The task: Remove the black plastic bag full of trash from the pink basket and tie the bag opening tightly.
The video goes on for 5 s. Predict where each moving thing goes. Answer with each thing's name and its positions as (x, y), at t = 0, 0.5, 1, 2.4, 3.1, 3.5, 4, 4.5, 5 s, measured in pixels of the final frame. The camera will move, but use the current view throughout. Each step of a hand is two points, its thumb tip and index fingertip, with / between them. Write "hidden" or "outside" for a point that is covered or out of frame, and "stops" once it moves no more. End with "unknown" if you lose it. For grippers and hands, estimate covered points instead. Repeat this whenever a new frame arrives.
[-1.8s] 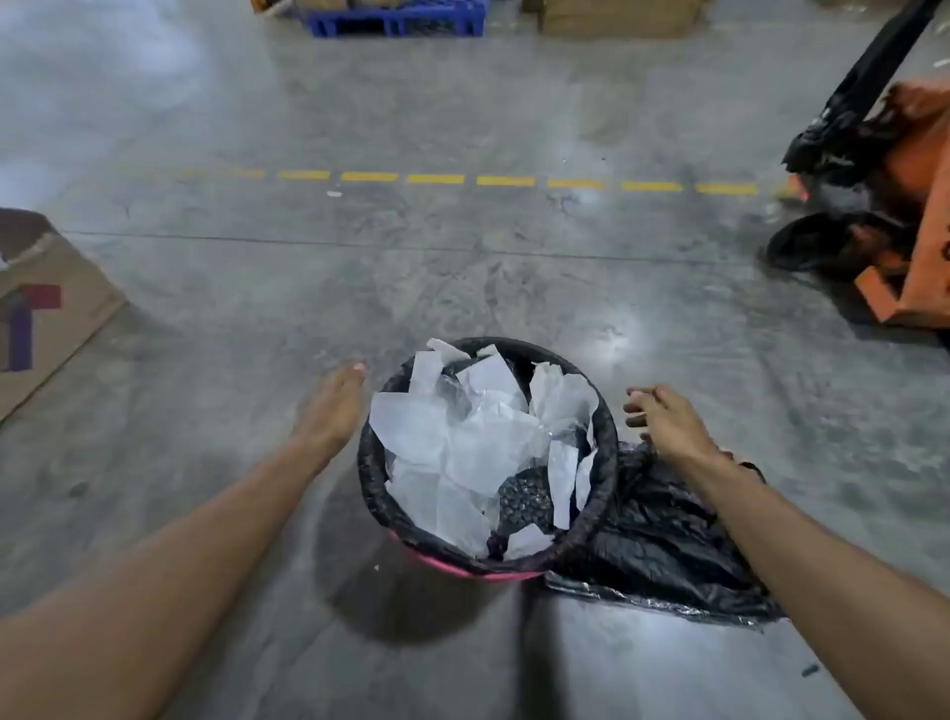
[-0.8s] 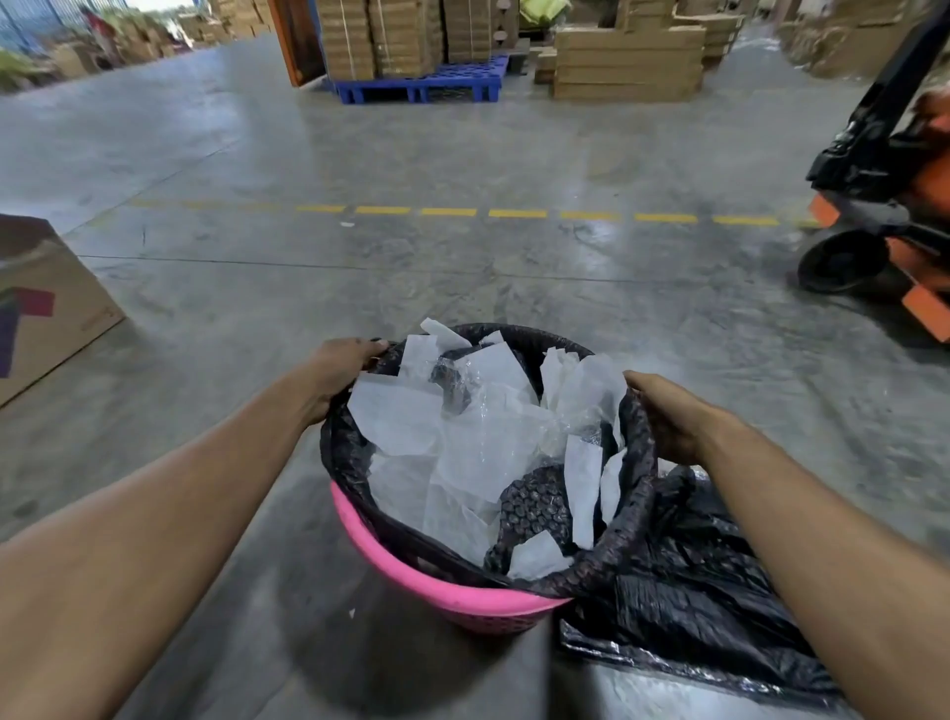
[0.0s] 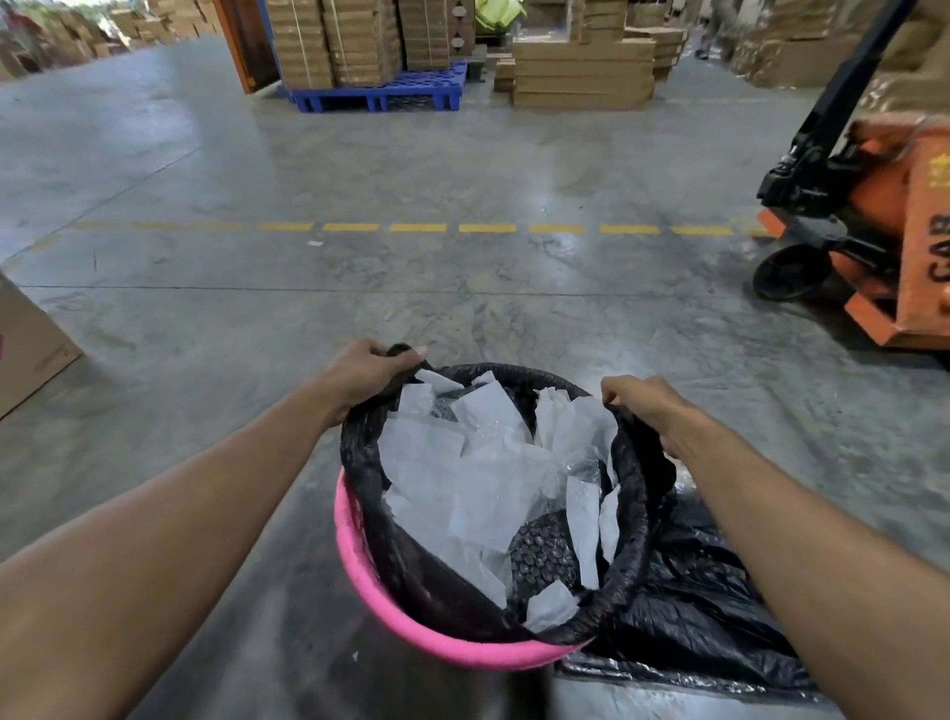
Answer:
black plastic bag full of trash: (505, 493) (506, 467) (502, 506) (504, 576) (512, 571) (507, 569) (519, 584) (526, 586) (509, 546)
left hand: (426, 352)/(410, 379) (392, 304)/(395, 313) (358, 411)/(344, 424) (528, 450)/(528, 382) (518, 384)/(565, 429) (490, 381)/(512, 418) (525, 463)/(512, 457) (524, 481)/(508, 475) (475, 447)/(446, 443)
right hand: (601, 402)/(611, 414) (627, 366)/(623, 377) (638, 509)/(636, 505) (510, 386)/(545, 396) (550, 423)/(537, 419) (532, 469)/(535, 476) (544, 404)/(554, 404) (528, 429)/(515, 421) (543, 415)/(553, 421)

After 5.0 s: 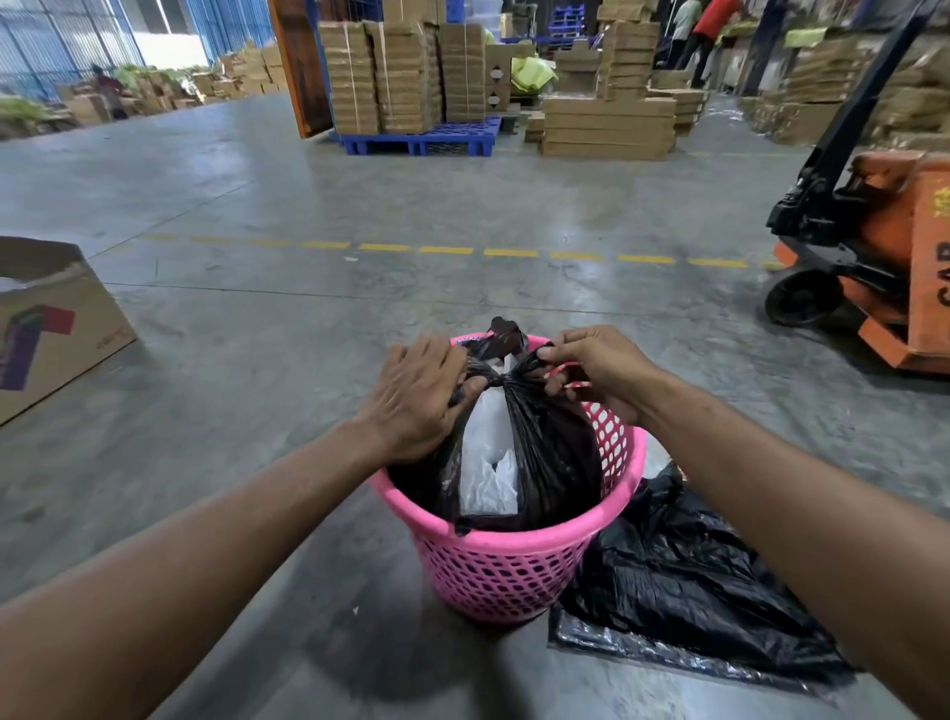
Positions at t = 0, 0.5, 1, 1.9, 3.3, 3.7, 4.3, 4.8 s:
black plastic bag full of trash: (502, 448) (494, 455) (494, 461) (503, 463) (502, 476) (498, 474) (496, 465) (526, 456)
left hand: (479, 380)/(453, 380) (429, 426)/(406, 418) (477, 357)/(496, 383) (504, 388)/(490, 401) (474, 386)/(498, 365) (472, 403)/(477, 389) (484, 431)/(492, 403) (501, 384)/(506, 374)
right hand: (541, 360)/(549, 361) (602, 373)/(609, 387) (597, 354)/(594, 361) (527, 371)/(502, 361) (476, 422)/(500, 410) (501, 403)/(501, 396) (559, 379)/(565, 351) (615, 389)/(610, 375)

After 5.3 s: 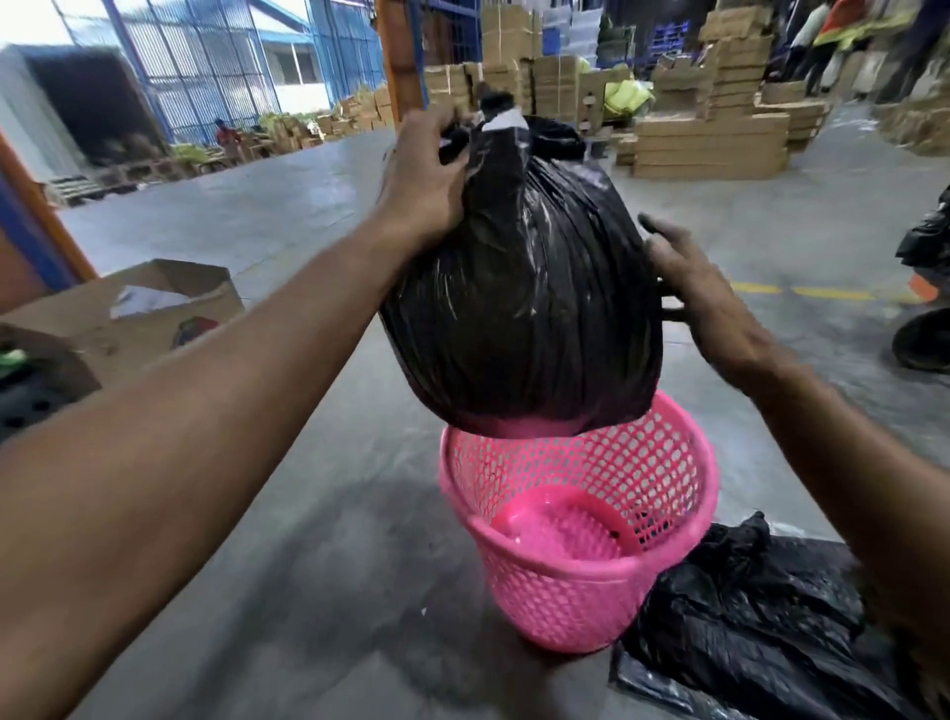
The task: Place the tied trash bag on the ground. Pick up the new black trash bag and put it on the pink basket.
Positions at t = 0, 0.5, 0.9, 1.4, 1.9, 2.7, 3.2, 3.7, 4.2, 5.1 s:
black plastic bag full of trash: (527, 290) (165, 299) outside outside outside outside hidden hidden hidden hidden
empty black trash bag: (764, 624) (764, 624) (764, 624) (764, 624) (764, 624) (764, 624) (764, 624) (764, 624) (756, 619) (921, 369)
pink plastic basket: (576, 520) (576, 520) (576, 520) (576, 520) (576, 520) (576, 520) (576, 520) (537, 463) (594, 487) (566, 494)
left hand: (491, 132)/(479, 133) (220, 220)/(209, 215) (66, 325)/(58, 319) outside outside (167, 381)/(180, 376) (527, 542)/(545, 510) (602, 590)/(609, 561) (611, 600)/(603, 575) (628, 579)/(620, 572)
right hand: (640, 244)/(627, 221) (311, 357)/(328, 259) (193, 389)/(194, 317) (42, 472)/(80, 374) (33, 485)/(49, 438) (201, 361)/(215, 362) (537, 351)/(546, 352) (825, 560)/(836, 568) (807, 633)/(890, 645) (891, 335)/(886, 323)

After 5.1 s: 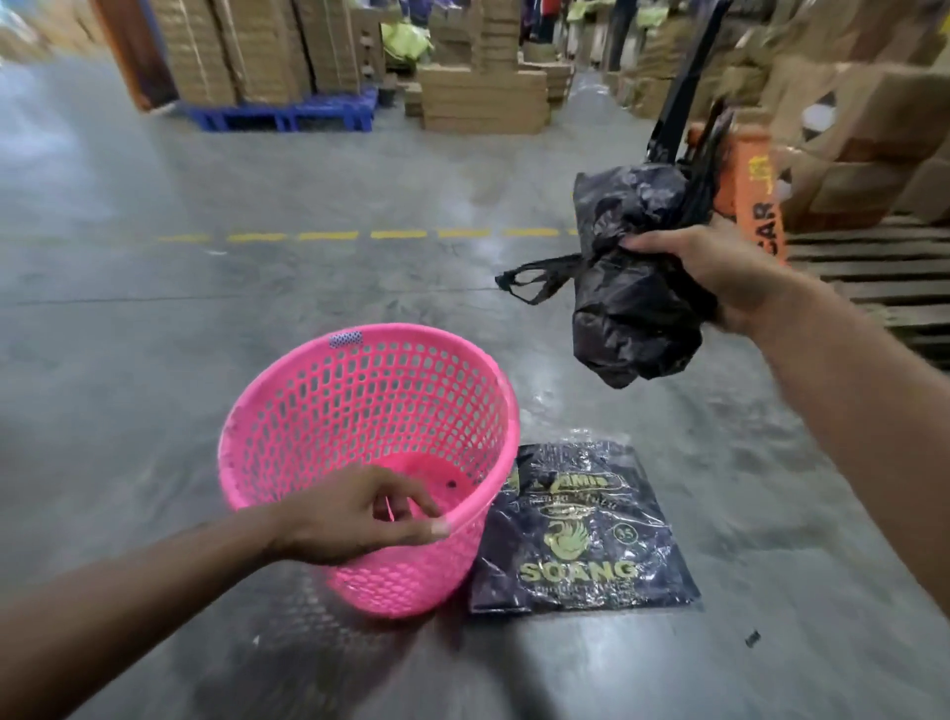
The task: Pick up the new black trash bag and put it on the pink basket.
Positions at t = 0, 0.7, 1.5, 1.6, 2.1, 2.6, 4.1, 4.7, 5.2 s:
empty black trash bag: (638, 275) (434, 347) (374, 457) (374, 452) (365, 419) (363, 420) (369, 495) (385, 459) (384, 466)
pink plastic basket: (374, 463) (279, 555) stops
left hand: (444, 530)/(441, 523) (362, 303)/(358, 287) (294, 348)/(309, 371) (275, 328)/(285, 350) (142, 317)/(102, 326) (131, 286)/(132, 295) (173, 617)/(162, 466) (228, 403)/(230, 416) (298, 382)/(298, 351)
right hand: (619, 250)/(615, 240) (457, 276)/(427, 298) (391, 367)/(404, 385) (402, 339)/(400, 347) (516, 302)/(511, 290) (480, 309)/(470, 308) (557, 519)/(563, 443) (518, 378)/(524, 399) (433, 385)/(442, 372)

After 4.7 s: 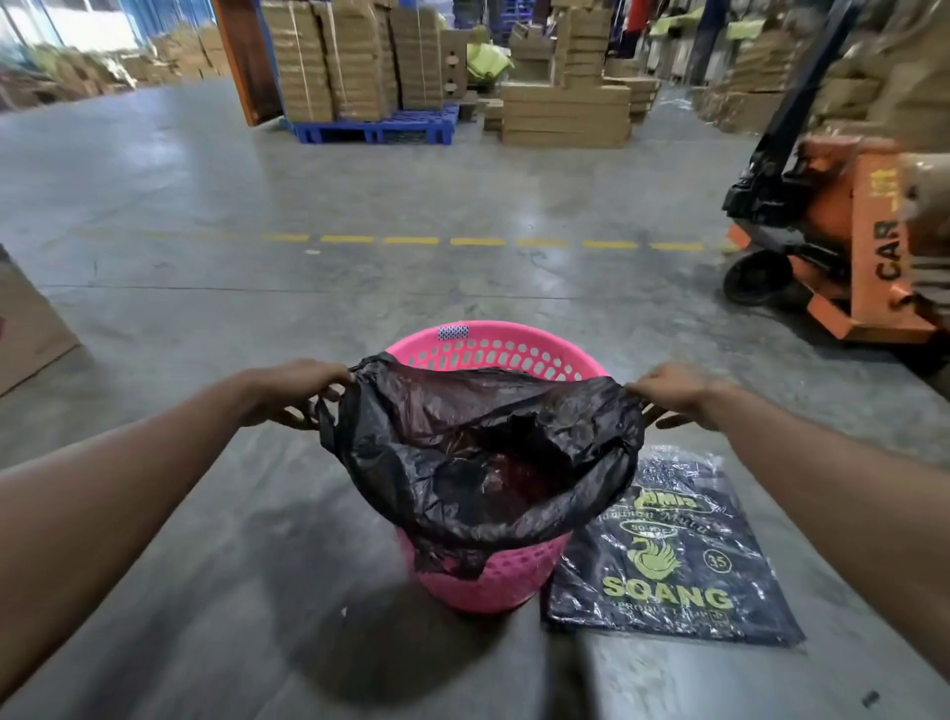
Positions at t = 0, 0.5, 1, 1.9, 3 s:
empty black trash bag: (487, 453) (488, 459) (488, 441) (485, 471) (475, 422)
pink plastic basket: (484, 549) (484, 549) (484, 549) (487, 416) (523, 629)
left hand: (354, 384)/(352, 397) (415, 370)/(415, 342) (407, 334)/(401, 342) (378, 383)/(392, 404) (384, 412)/(371, 390)
right hand: (623, 386)/(629, 407) (544, 384)/(551, 373) (560, 340)/(577, 349) (592, 387)/(570, 404) (573, 400)/(571, 403)

